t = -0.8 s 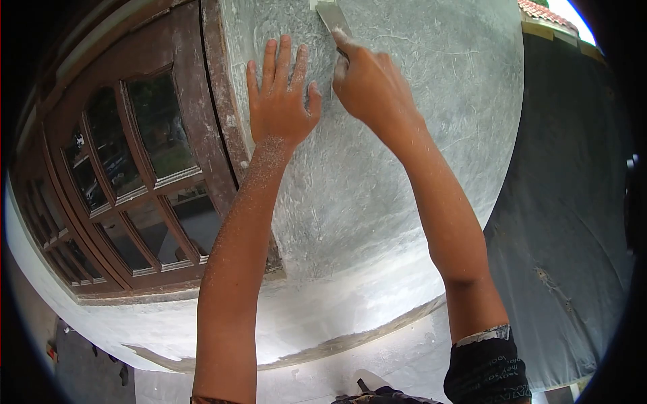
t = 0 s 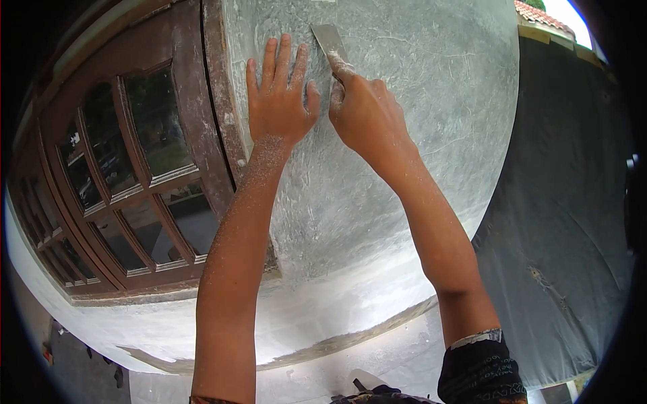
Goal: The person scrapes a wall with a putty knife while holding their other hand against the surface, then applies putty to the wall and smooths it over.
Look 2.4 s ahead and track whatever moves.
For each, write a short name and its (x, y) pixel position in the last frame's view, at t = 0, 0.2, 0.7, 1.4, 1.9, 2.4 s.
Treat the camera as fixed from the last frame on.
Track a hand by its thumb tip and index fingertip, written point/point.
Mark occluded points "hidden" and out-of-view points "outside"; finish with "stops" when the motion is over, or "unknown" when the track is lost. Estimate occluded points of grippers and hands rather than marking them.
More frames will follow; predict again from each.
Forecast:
metal putty knife: (335, 55) (330, 28) (332, 31) (334, 46) (334, 31) (342, 37)
left hand: (308, 83)/(304, 46) (308, 83)/(303, 46) (309, 83)/(305, 47) (350, 75)/(325, 74) (349, 54)/(309, 43) (354, 57)/(319, 43)
right hand: (337, 87)/(336, 55) (338, 67)/(333, 41) (328, 66)/(330, 41) (335, 48)/(319, 38) (372, 30)/(368, 1) (372, 30)/(368, 1)

